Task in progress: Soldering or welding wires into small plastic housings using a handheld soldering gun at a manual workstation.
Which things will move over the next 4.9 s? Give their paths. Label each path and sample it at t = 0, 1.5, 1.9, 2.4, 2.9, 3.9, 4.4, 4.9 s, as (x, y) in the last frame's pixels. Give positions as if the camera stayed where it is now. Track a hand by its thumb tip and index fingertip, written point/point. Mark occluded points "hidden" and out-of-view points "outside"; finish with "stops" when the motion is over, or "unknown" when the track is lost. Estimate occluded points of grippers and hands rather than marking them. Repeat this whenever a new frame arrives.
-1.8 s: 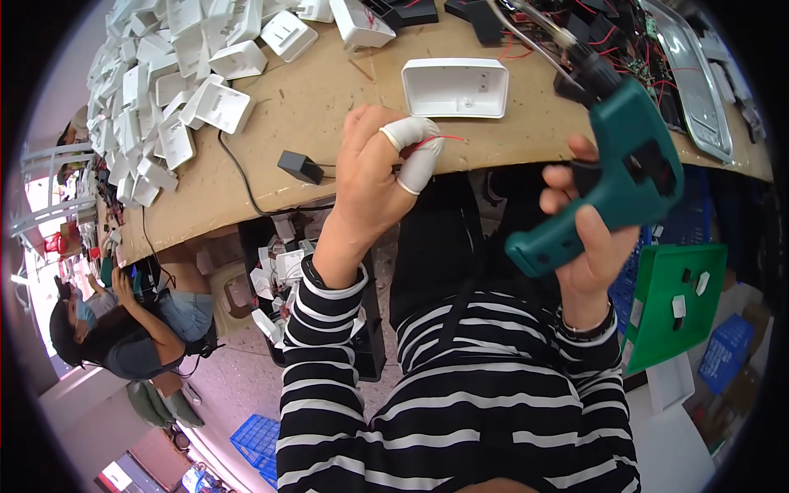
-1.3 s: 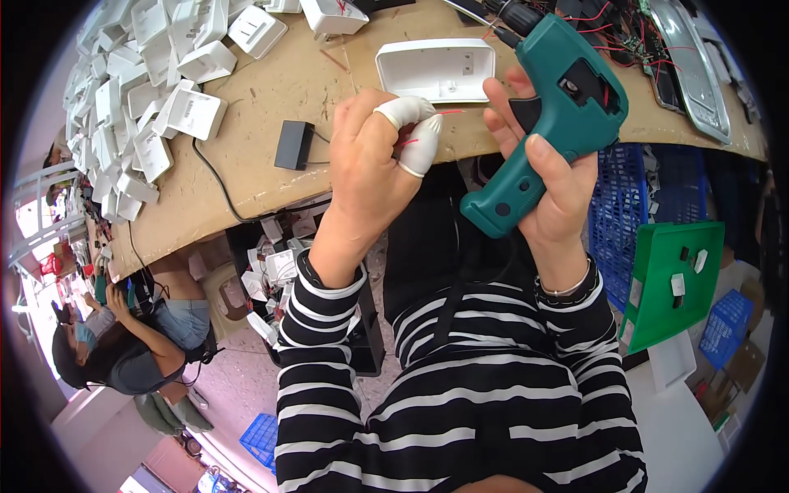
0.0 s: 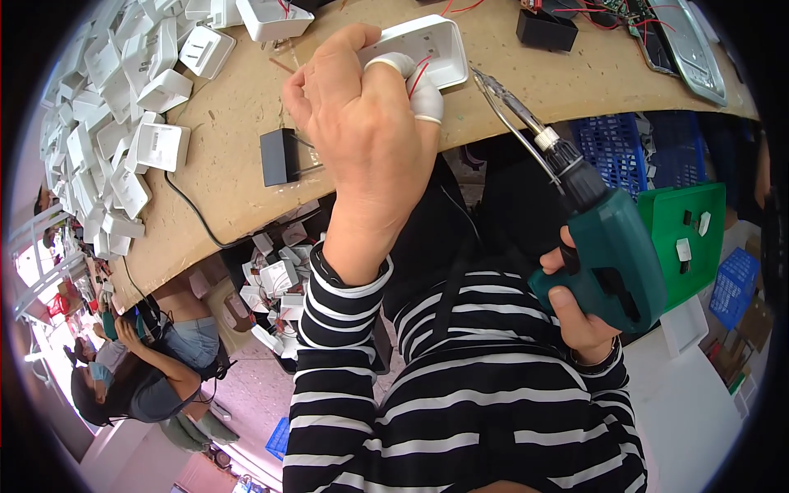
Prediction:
teal soldering gun: (607, 253) (572, 207) (574, 203) (582, 198) (586, 197) (592, 201) (615, 224) (638, 240)
left hand: (416, 79)/(395, 81) (410, 77)/(391, 64) (414, 77)/(392, 65) (418, 79)/(396, 66) (422, 76)/(401, 64) (427, 72)/(403, 61) (438, 67)/(416, 63) (420, 77)/(401, 63)
right hand: (550, 295)/(573, 235) (524, 254)/(551, 190) (523, 252)/(548, 195) (529, 255)/(543, 218) (531, 255)/(547, 210) (537, 258)/(567, 194) (554, 273)/(586, 207) (572, 283)/(613, 217)

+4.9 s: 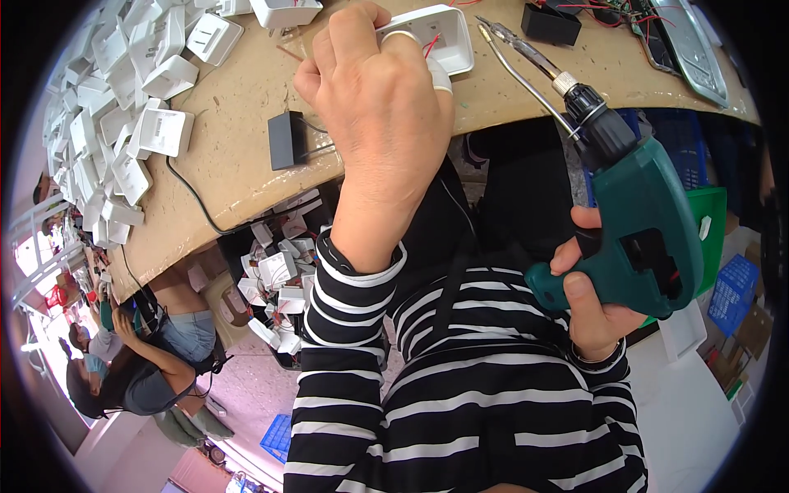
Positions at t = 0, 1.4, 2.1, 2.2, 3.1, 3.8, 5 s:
teal soldering gun: (641, 228) (645, 225) (605, 225) (605, 224) (595, 194) (590, 178) (594, 180)
white plastic housing: (425, 41) (396, 43) (409, 41) (408, 41) (418, 35) (421, 34) (425, 33)
left hand: (424, 65)/(405, 51) (413, 71)/(416, 56) (410, 47)/(404, 38) (410, 47)/(403, 38) (416, 48)/(406, 41) (421, 46)/(416, 38) (429, 44)/(421, 35)
right hand: (575, 271)/(616, 205) (580, 268)/(626, 196) (542, 273)/(576, 199) (540, 272)/(574, 197) (535, 248)/(568, 176) (537, 231)/(553, 183) (540, 235)/(566, 171)

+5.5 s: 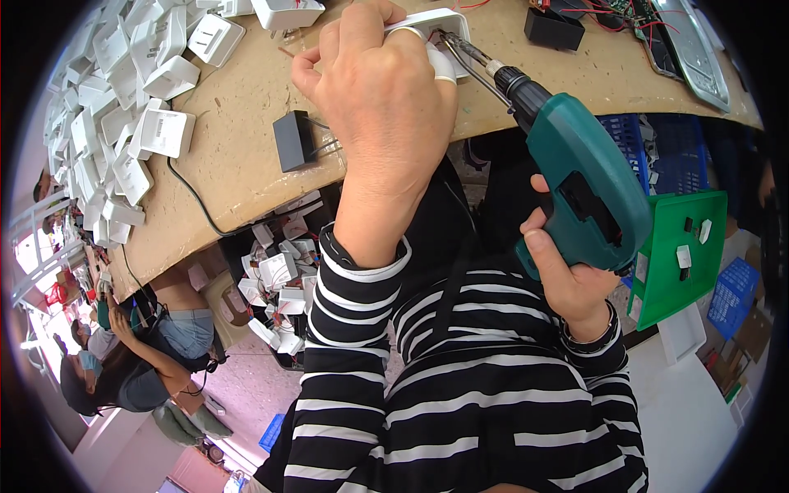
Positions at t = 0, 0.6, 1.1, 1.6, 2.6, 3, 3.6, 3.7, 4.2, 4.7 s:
teal soldering gun: (586, 185) (585, 184) (591, 193) (591, 190) (584, 185) (587, 189) (586, 191) (587, 193) (618, 218) (613, 214)
right hand: (531, 236)/(557, 176) (532, 235)/(551, 181) (537, 241)/(564, 181) (535, 239)/(562, 179) (531, 236)/(555, 175) (533, 239)/(559, 174) (532, 240)/(559, 177) (534, 240)/(560, 178) (552, 255)/(592, 186) (550, 253)/(587, 183)

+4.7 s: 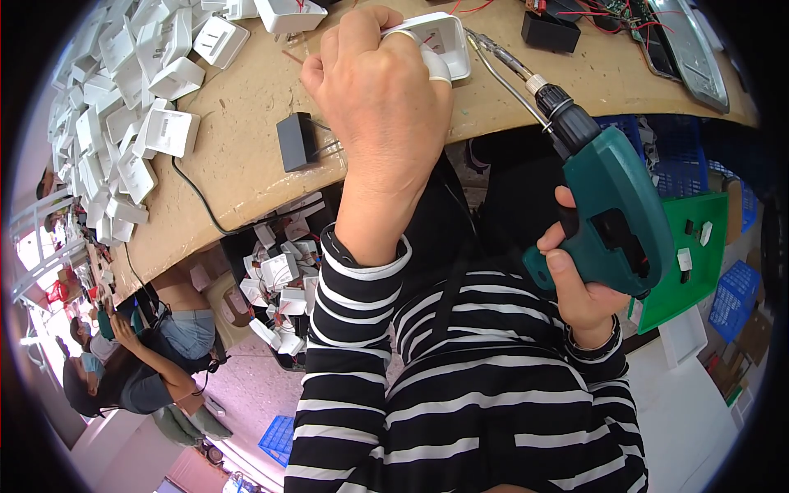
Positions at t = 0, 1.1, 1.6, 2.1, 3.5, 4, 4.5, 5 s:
teal soldering gun: (611, 216) (587, 204) (605, 215) (677, 243) (634, 164) (683, 214) (709, 229) (713, 221)
white plastic housing: (422, 47) (414, 62) (290, 74) (267, 274) hidden hidden hidden hidden
white plastic housing: hidden hidden hidden hidden (258, 104) (383, 62) (406, 64) (406, 64)
left hand: (419, 58)/(409, 46) (432, 90)/(399, 37) (305, 112)/(245, 67) (281, 291)/(252, 266) (291, 113)/(279, 105) (440, 114)/(433, 87) outside unknown
right hand: (549, 255)/(585, 186) (544, 248)/(580, 205) (555, 259)/(593, 215) (614, 258)/(663, 201) (596, 230)/(629, 174) (629, 242)/(665, 187) (668, 242)/(701, 200) (675, 234)/(707, 195)

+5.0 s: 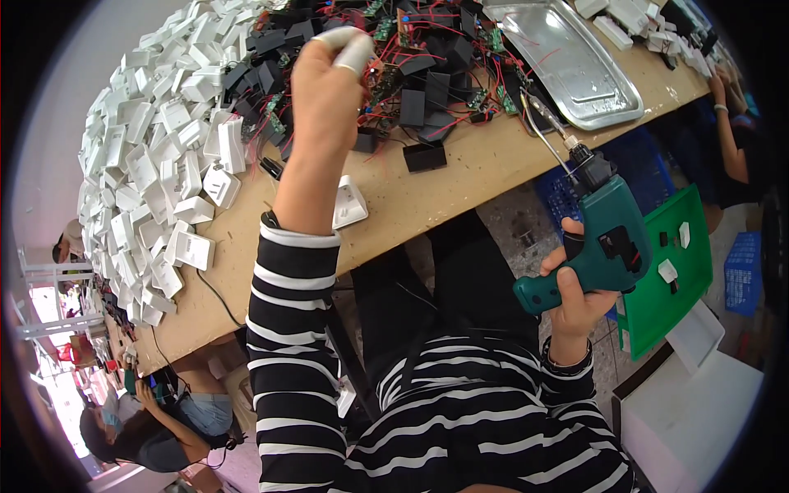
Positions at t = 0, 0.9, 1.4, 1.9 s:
teal soldering gun: (608, 237) (448, 193) (414, 182) (511, 231)
left hand: (366, 41)/(363, 34) (322, 254)/(315, 240) (350, 247)/(341, 236) (340, 267)/(341, 254)
right hand: (564, 268)/(598, 217) (425, 247)/(436, 178) (401, 222)/(404, 168) (470, 284)/(493, 208)

